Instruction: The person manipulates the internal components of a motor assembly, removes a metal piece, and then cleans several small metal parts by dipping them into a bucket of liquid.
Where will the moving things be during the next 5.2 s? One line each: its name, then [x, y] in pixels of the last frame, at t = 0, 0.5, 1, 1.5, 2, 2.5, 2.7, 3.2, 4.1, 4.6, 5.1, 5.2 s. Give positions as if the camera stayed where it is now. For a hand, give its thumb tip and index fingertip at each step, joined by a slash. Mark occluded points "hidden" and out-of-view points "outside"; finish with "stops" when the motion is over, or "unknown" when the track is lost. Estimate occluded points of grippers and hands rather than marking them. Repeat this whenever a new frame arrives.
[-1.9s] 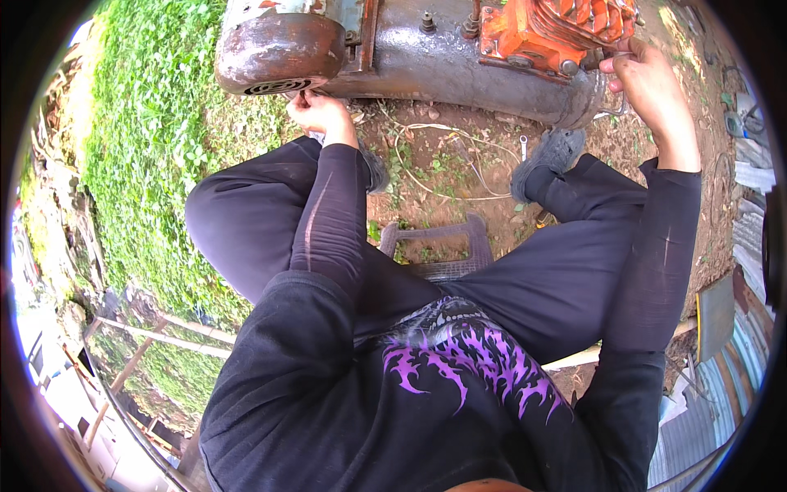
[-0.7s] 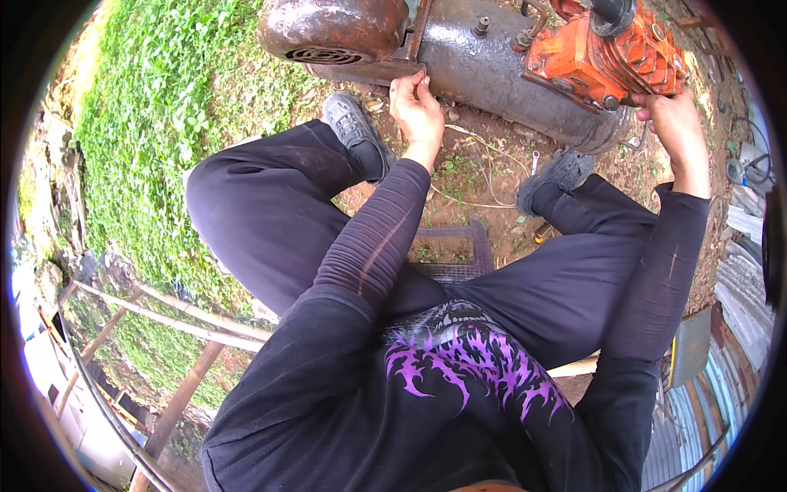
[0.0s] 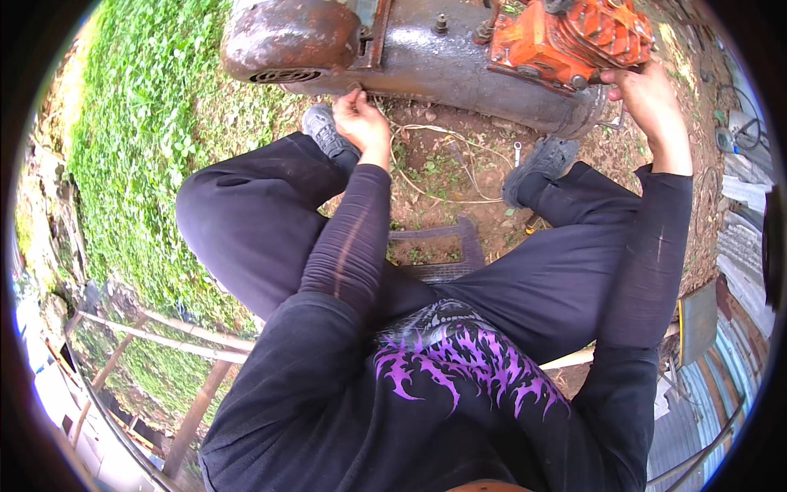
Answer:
small brown sandpaper piece: [362, 91] [413, 90] [464, 91] [479, 119] [373, 103] [341, 75] hidden hidden hidden hidden hidden [395, 72]
left hand: [360, 98]/[358, 95] [415, 90]/[410, 90] [456, 94]/[455, 94] [469, 113]/[467, 105] [361, 99]/[371, 98] [334, 79]/[323, 77] [310, 75]/[300, 80] [334, 85]/[321, 80] [313, 78]/[283, 76] [351, 82]/[320, 74] [399, 78]/[373, 66] [409, 84]/[388, 69]
right hand: [612, 70]/[608, 69] [617, 67]/[607, 63] [625, 86]/[628, 85] [533, 128]/[541, 90] [453, 130]/[456, 100] [477, 127]/[471, 96] [480, 122]/[468, 93] [486, 126]/[463, 96] [491, 139]/[467, 104] stops

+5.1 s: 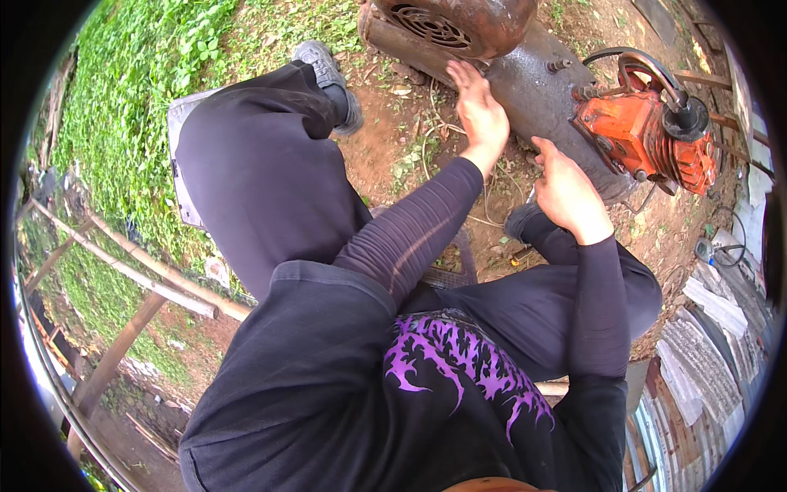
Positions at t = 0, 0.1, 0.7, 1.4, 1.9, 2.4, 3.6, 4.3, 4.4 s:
small brown sandpaper piece: hidden [477, 74] [463, 69] [405, 44] [432, 76] [460, 108] [361, 35] [399, 42] [412, 48]
left hand: [479, 82]/[459, 58] [484, 92]/[470, 68] [462, 67]/[452, 63] [395, 44]/[402, 41] [414, 68]/[414, 73] [437, 103]/[437, 107] [360, 34]/[354, 31] [398, 41]/[393, 36] [402, 42]/[396, 37]

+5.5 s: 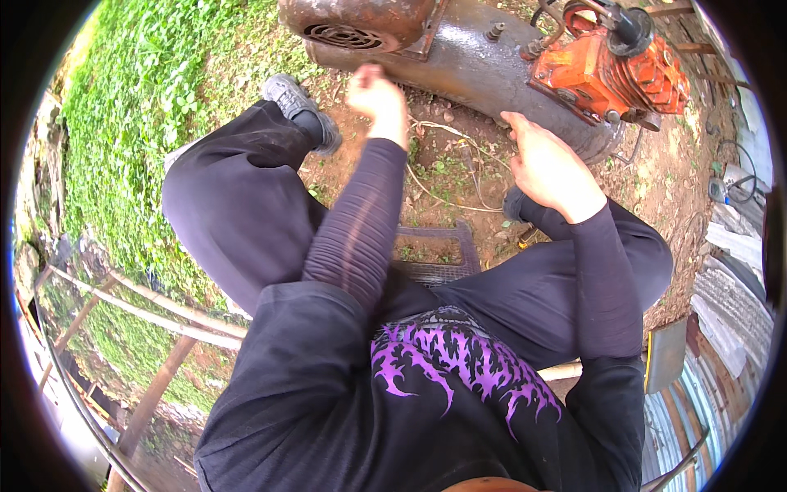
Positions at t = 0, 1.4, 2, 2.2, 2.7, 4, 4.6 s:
small brown sandpaper piece: [371, 71] [489, 95] [524, 128] [469, 101] [397, 121] [401, 135] [406, 114]
dark gray plastic bucket: hidden hidden hidden hidden [576, 269] [597, 267] [601, 268]
left hand: [385, 66]/[378, 64] [491, 102]/[487, 95] [517, 121]/[519, 116] [466, 100]/[463, 88] [398, 108]/[400, 104] [406, 128]/[403, 124] [407, 121]/[416, 107]
right hand: [524, 156]/[513, 115] [640, 159]/[628, 143] [684, 178]/[675, 168] [730, 259]/[728, 241] [561, 250]/[558, 249] [605, 278]/[608, 274] [588, 300]/[590, 298]

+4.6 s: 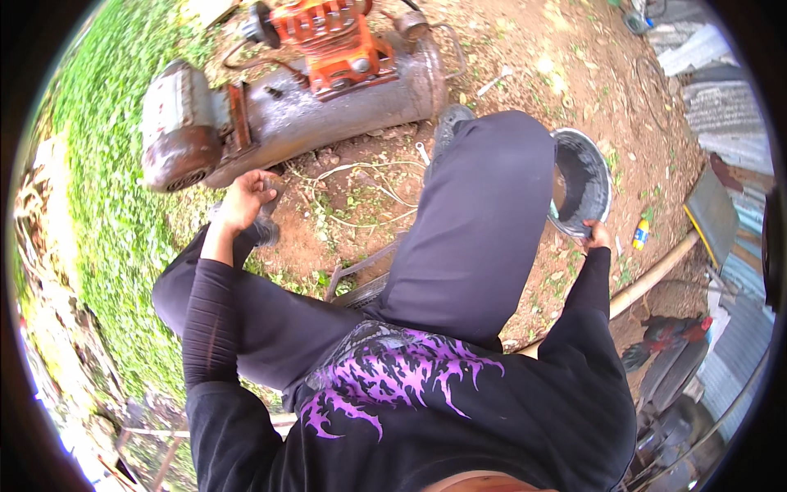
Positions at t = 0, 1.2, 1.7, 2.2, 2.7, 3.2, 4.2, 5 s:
small brown sandpaper piece: [272, 188] hidden [170, 224] [294, 222] [351, 218] [341, 193] [319, 128] [317, 135]
dark gray plastic bucket: [574, 182] [317, 105] [335, 204] [321, 223] stops
left hand: [274, 193]/[276, 179] [102, 214]/[98, 200] [162, 228]/[161, 218] [281, 223]/[278, 214] [227, 248]/[222, 227] [220, 242]/[223, 241] [199, 239]/[192, 233] [196, 240]/[189, 231]
right hand: [585, 220]/[587, 217] outside [381, 178]/[372, 168] [342, 210]/[322, 164] [357, 218]/[362, 212] [384, 216]/[384, 211] [316, 131]/[322, 124] [316, 140]/[319, 138]

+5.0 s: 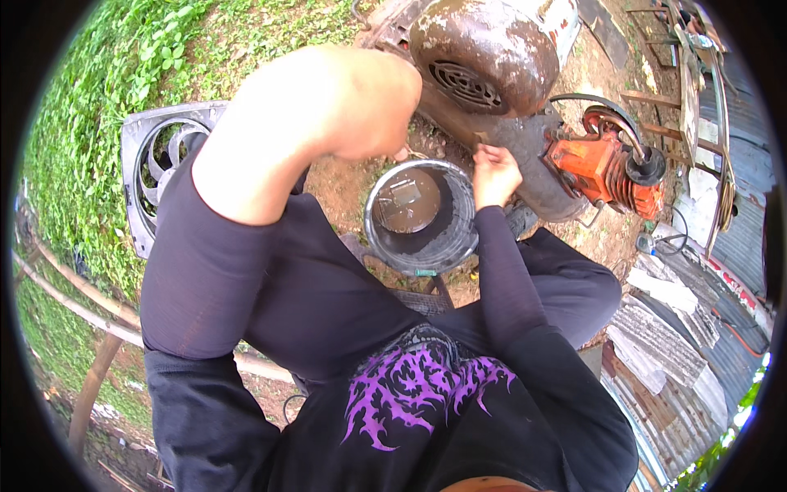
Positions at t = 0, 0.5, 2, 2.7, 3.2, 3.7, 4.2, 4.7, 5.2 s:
small brown sandpaper piece: [481, 143] [442, 156] [395, 197] [414, 118] [387, 95] [375, 73] [371, 88] [375, 92] [380, 91]
left hand: [385, 148]/[367, 113] [441, 176]/[440, 150] [415, 223]/[410, 217] [409, 120]/[413, 105] [390, 91]/[387, 88] [379, 74]/[375, 73] [392, 88]/[385, 84] [392, 95]/[385, 95] [392, 93]/[390, 95]
right hand: [475, 144]/[478, 146] [440, 162]/[438, 154] [499, 233]/[501, 204] [505, 236]/[509, 207] [498, 230]/[500, 199] [491, 225]/[492, 194] stops

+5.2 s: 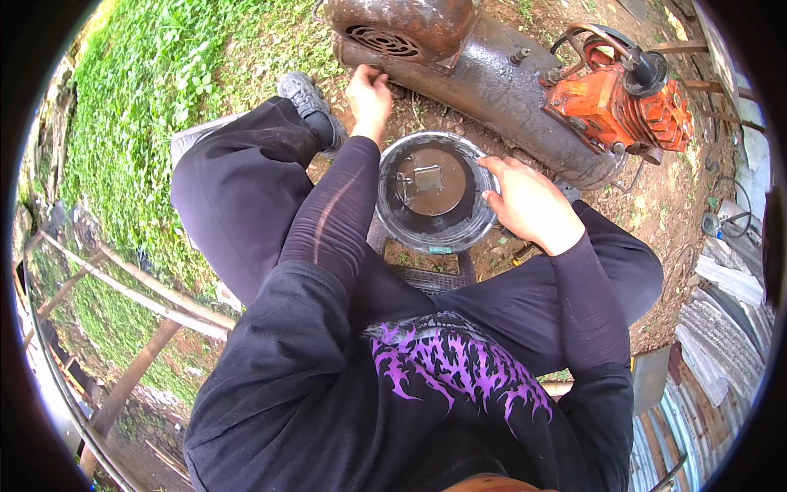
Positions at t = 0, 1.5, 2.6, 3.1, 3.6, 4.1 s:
small brown sandpaper piece: [378, 79] [417, 72] [342, 53] [354, 30] [367, 9] outside
left hand: [390, 79]/[388, 80] [399, 59]/[390, 57] [347, 47]/[341, 45] [359, 24]/[359, 23] [346, 23]/[347, 24] [369, 5]/outside
right hand: [493, 193]/[490, 161] [488, 187]/[484, 154] [501, 190]/[496, 157] [490, 175]/[484, 144] stops

